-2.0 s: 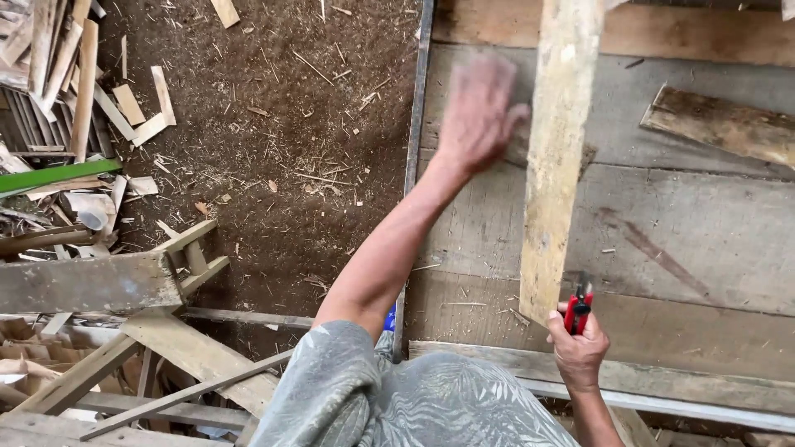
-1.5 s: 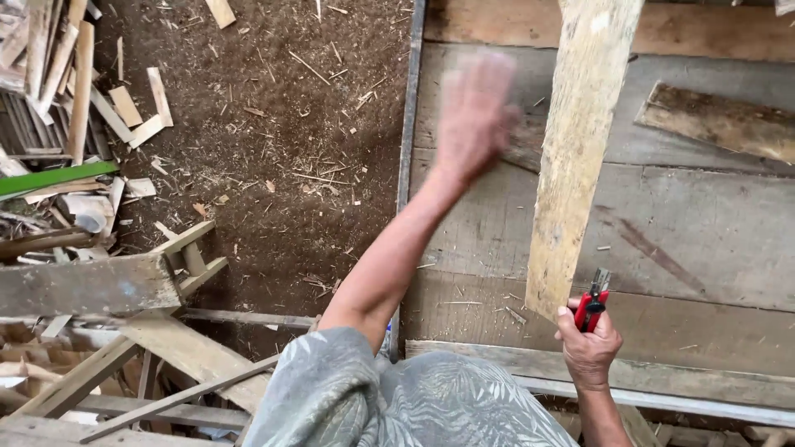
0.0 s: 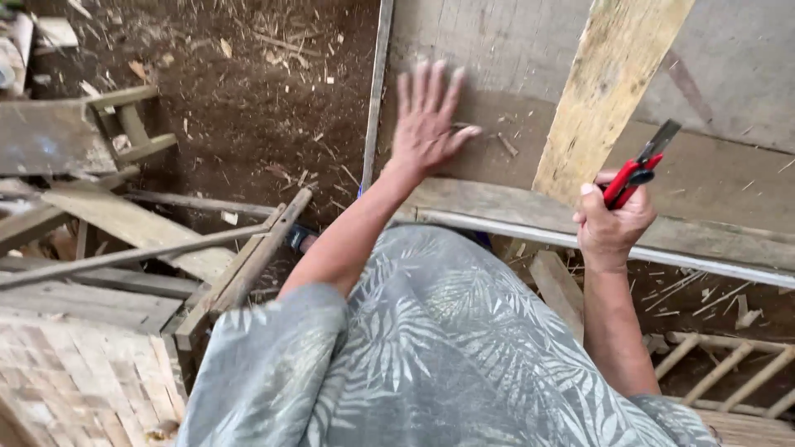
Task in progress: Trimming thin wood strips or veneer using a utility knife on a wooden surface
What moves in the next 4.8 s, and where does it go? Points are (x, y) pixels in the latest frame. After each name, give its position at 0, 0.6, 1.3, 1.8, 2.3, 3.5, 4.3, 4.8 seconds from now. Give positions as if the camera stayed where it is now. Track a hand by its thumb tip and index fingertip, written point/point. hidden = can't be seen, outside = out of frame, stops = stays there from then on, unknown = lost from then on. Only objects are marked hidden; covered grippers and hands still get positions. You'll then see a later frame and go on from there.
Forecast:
red utility knife: (636, 171) (619, 170) (565, 143) (573, 148) (469, 149) (445, 123) (436, 169) (434, 163)
long pale wood strip: (611, 87) (599, 91) (528, 97) (542, 88) (446, 21) (421, 98) (413, 113) (410, 113)
left hand: (486, 129)/(465, 70) (517, 147)/(508, 95) (380, 146)/(382, 153) (445, 180)/(446, 178) (396, 130)/(391, 107) (400, 126)/(387, 112) (406, 114)/(419, 67) (402, 113)/(404, 69)
right hand: (588, 186)/(595, 185) (575, 184)/(584, 181) (522, 168)/(530, 164) (530, 167)/(541, 160) (441, 165)/(449, 158) (420, 146)/(428, 144) (430, 187)/(437, 180) (420, 179)/(434, 176)

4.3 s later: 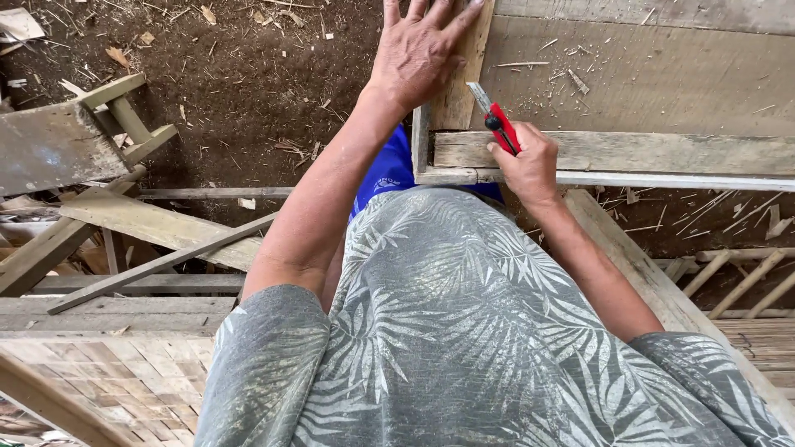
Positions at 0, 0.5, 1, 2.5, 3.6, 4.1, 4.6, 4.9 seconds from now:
red utility knife: (497, 122) (492, 115) (552, 128) (546, 163) outside outside (554, 27) (562, 76)
long pale wood strip: (465, 60) (461, 60) (457, 42) (459, 2) outside (473, 17) stops
left hand: (460, 62)/(479, 2) (456, 62)/(460, 7) (463, 149)/(478, 129) (442, 152)/(440, 111) (426, 168)/(444, 141) (443, 159)/(440, 121) (439, 159)/(443, 120) (435, 158)/(440, 116)
right hand: (490, 143)/(498, 133) (478, 135)/(494, 130) (545, 142)/(553, 137) (547, 171)/(553, 158) outside unknown

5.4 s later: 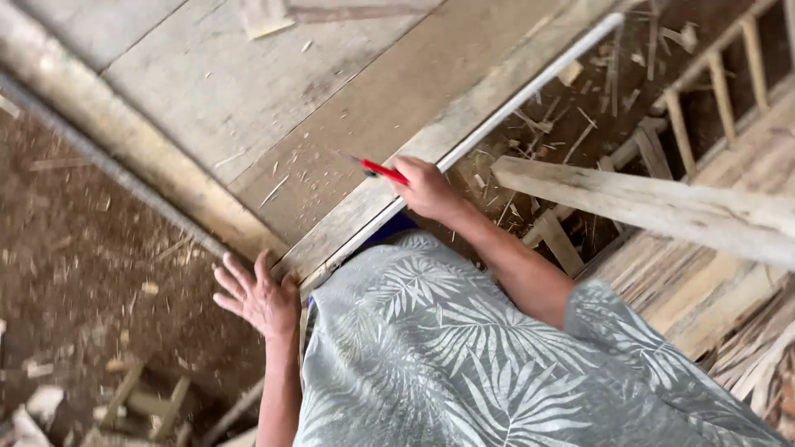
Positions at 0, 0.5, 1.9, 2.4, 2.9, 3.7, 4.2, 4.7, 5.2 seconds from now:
red utility knife: (379, 170) (518, 46) hidden hidden hidden (521, 26) outside outside outside
left hand: (293, 275)/(266, 251) (294, 270)/(275, 255) (296, 270)/(277, 255) (298, 269)/(278, 253) (289, 267)/(290, 258) (504, 92)/(503, 59) (496, 100)/(498, 63) outside outside
right hand: (397, 182)/(394, 174) (525, 55)/(529, 30) unknown

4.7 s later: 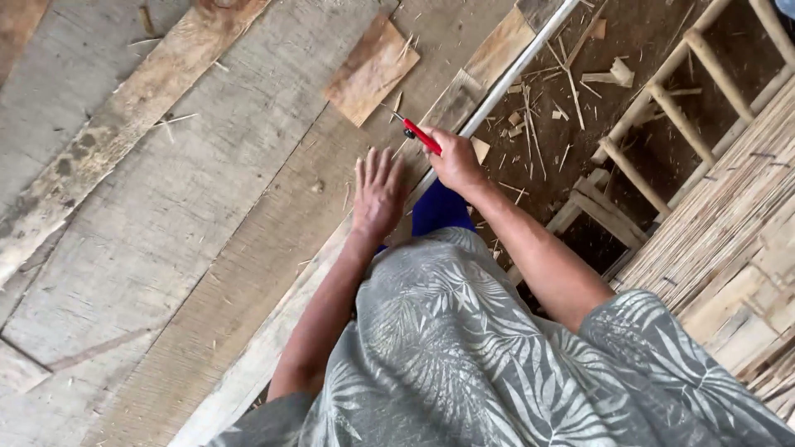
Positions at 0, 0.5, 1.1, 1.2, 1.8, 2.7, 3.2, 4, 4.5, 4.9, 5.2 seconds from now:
red utility knife: (419, 134) (495, 41) (491, 61) (488, 61) (483, 49) (478, 39) (481, 39) (487, 39) (480, 50) (478, 50) (475, 54)
left hand: (405, 187)/(401, 157) (423, 168)/(411, 122) (437, 146)/(414, 127) (435, 152)/(410, 133) (428, 159)/(413, 133) (287, 294)/(263, 305) (277, 318)/(244, 332) (265, 326)/(227, 360) (279, 319)/(231, 349) (295, 293)/(245, 326) (331, 228)/(289, 223)
right hand: (424, 152)/(420, 134) (495, 43)/(497, 36) (498, 51)/(498, 45) (497, 48)/(503, 50) (497, 40)/(502, 39) (490, 60)/(493, 54) unknown

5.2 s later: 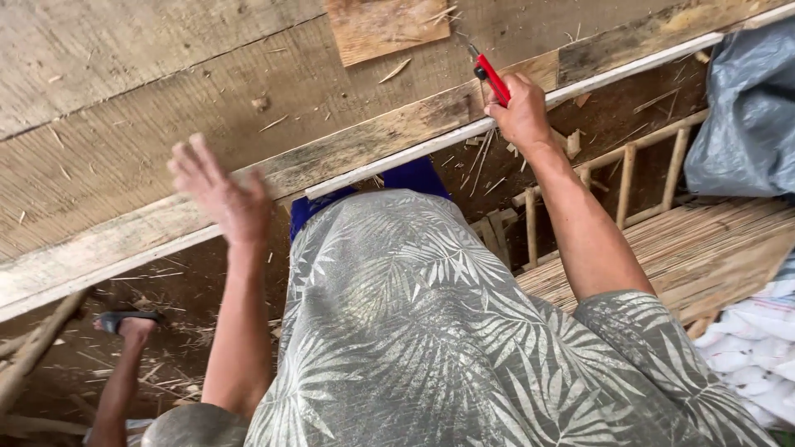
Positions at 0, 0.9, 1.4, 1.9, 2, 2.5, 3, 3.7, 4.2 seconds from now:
red utility knife: (489, 76) (504, 74) (505, 74) (525, 126) (531, 124) (547, 140) (567, 46) (508, 131) (505, 131)
left hand: (250, 167)/(197, 139) (472, 119)/(473, 74) (469, 120)/(472, 78) (469, 120)/(481, 78) (467, 122)/(481, 78) (459, 112)/(487, 76) (455, 115)/(473, 71) (472, 118)/(470, 80) (475, 120)/(470, 81)
right hand: (486, 105)/(492, 97) (513, 76)/(516, 71) (507, 81)/(520, 73) (534, 140)/(535, 117) (531, 144)/(535, 129) (543, 161)/(558, 132) (556, 67)/(581, 58) (516, 159)/(519, 127) (511, 159)/(517, 125)

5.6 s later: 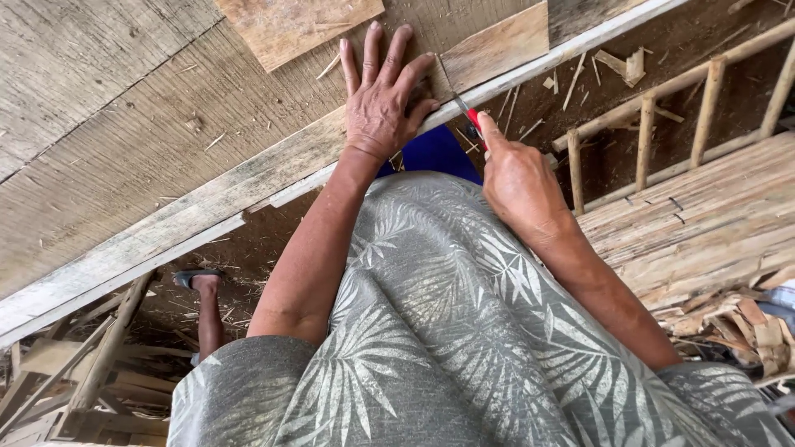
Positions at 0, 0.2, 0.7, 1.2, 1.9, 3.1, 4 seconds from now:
right hand: (494, 155)/(481, 116) (488, 151)/(488, 109) (484, 154)/(482, 110) (477, 155)/(480, 115) (490, 154)/(486, 116) (497, 137)/(487, 101) (509, 146)/(479, 106)

